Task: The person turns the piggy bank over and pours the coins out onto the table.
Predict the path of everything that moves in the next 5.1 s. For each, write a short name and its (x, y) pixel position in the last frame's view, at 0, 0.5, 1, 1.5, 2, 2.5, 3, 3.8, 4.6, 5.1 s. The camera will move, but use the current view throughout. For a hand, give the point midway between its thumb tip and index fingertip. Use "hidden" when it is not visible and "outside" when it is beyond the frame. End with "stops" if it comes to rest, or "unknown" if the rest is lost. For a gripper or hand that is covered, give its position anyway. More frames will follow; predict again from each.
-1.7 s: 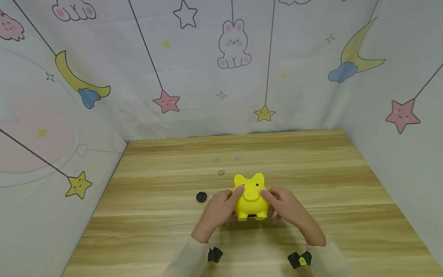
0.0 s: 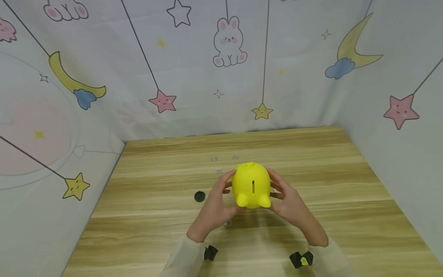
yellow piggy bank: (251, 185) (252, 186) (252, 186) (252, 193) (252, 197) (252, 187) (252, 185) (253, 190) (253, 193) (253, 189)

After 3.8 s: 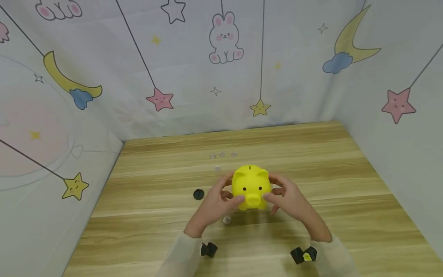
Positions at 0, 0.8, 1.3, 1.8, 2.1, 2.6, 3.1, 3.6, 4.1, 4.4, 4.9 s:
yellow piggy bank: (251, 187) (251, 190) (251, 186) (252, 184) (252, 184) (251, 182) (252, 183) (252, 197) (250, 186) stops

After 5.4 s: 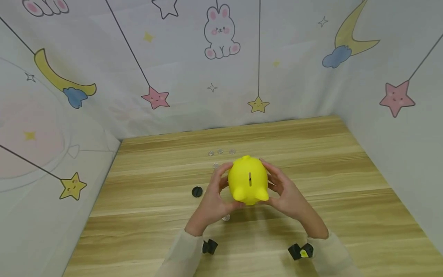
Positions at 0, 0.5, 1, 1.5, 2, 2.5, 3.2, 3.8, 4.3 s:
yellow piggy bank: (248, 180) (248, 180) (248, 184) (249, 193) (247, 186) (248, 186) (248, 190) (249, 194) (249, 184)

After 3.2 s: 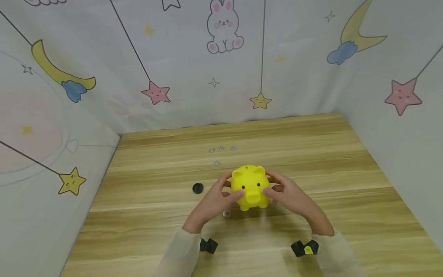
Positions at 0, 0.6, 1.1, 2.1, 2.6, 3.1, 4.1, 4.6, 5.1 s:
yellow piggy bank: (250, 188) (251, 192) (251, 182) (249, 184) (249, 183) (249, 182) (250, 181) (250, 182) (249, 197)
right hand: (256, 179) (258, 183) (257, 174) (255, 181) (256, 182) (255, 182) (257, 182) (256, 185) (254, 189)

